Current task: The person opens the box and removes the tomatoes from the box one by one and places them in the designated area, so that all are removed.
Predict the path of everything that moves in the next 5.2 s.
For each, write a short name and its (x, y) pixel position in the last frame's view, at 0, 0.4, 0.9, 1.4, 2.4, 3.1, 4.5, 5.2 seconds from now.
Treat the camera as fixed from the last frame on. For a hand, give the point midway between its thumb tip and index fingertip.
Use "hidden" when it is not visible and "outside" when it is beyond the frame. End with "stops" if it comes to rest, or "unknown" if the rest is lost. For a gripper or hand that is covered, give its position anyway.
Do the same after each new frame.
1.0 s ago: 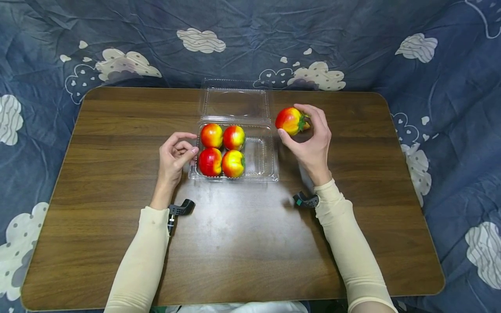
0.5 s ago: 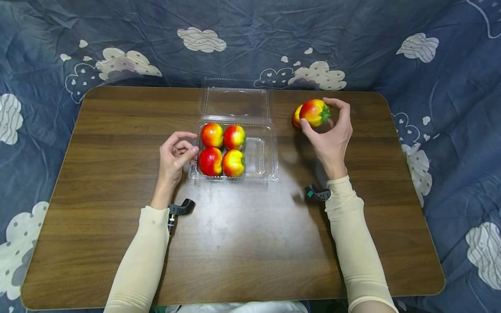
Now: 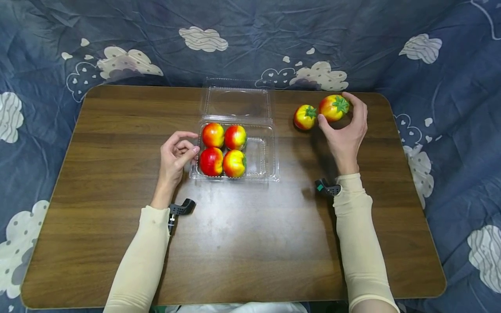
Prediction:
red and yellow tomato: (333, 108) (343, 110) (343, 115) (340, 118) stops
right hand: (337, 105) (349, 109) (349, 111) (346, 114) (350, 111) (328, 111) (251, 150) (243, 161)

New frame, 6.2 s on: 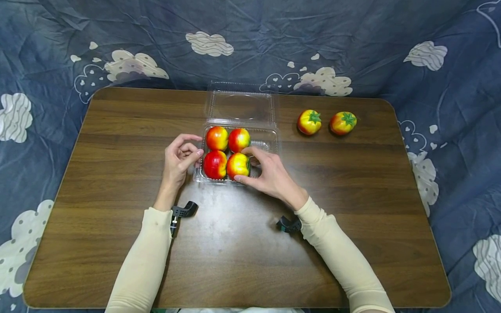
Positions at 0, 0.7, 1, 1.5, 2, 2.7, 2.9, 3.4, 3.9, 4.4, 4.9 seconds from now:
red and yellow tomato: (238, 166) (243, 162) (248, 158) (256, 153) (261, 151) (278, 136) (289, 131) (315, 120) (341, 117) (366, 119) (380, 123)
right hand: (246, 165) (251, 160) (253, 156) (260, 151) (264, 149) (281, 135) (292, 128) (320, 118) (345, 115) (371, 116) (385, 121)

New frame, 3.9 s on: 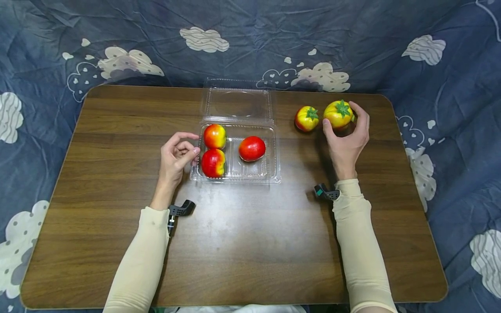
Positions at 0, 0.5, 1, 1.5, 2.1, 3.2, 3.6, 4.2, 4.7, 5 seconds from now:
red and yellow tomato: (338, 114) (363, 116) (378, 119) (376, 120) (374, 119) stops
right hand: (342, 112) (369, 113) (383, 117) (383, 117) (381, 116) (384, 127) (375, 132) (346, 138) (308, 148) (303, 148)

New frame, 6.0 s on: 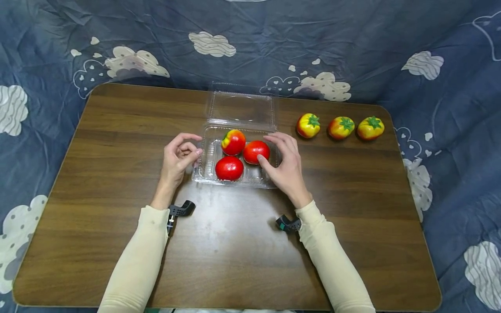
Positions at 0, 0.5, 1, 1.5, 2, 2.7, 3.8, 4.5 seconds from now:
red and yellow tomato: (256, 152) (256, 153) (255, 152) (256, 150) (256, 147) (262, 142) (280, 140) (296, 142)
right hand: (269, 147) (260, 149) (258, 150) (260, 147) (260, 143) (268, 139) (281, 135) (298, 137)

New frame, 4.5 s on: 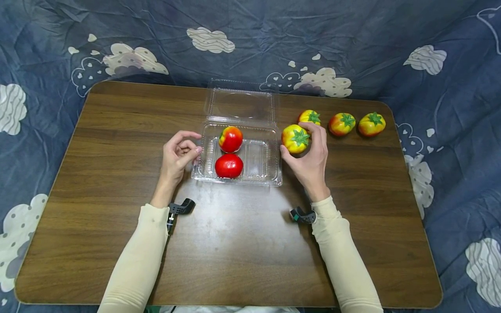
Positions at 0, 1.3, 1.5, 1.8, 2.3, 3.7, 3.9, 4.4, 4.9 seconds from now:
red and yellow tomato: (296, 139) (313, 149) (312, 150) (310, 150) (313, 156) stops
right hand: (298, 135) (315, 145) (314, 144) (315, 144) (312, 144) (248, 166) (244, 167) (242, 171) (241, 172)

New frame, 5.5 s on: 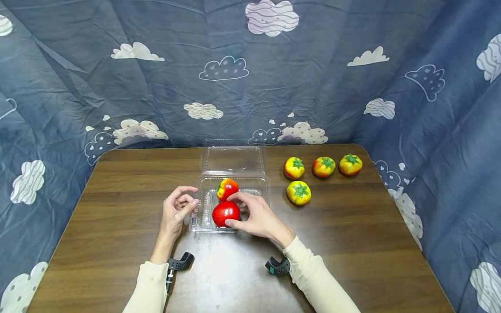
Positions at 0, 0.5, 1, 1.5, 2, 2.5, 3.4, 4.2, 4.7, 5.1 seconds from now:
red and yellow tomato: (226, 214) (230, 209) (238, 200) (242, 196) (246, 192) (252, 195) (252, 190) (282, 178) (313, 178) (333, 184)
right hand: (235, 211) (238, 206) (244, 198) (245, 194) (247, 191) (250, 190) (256, 188) (287, 177) (318, 176) (337, 180)

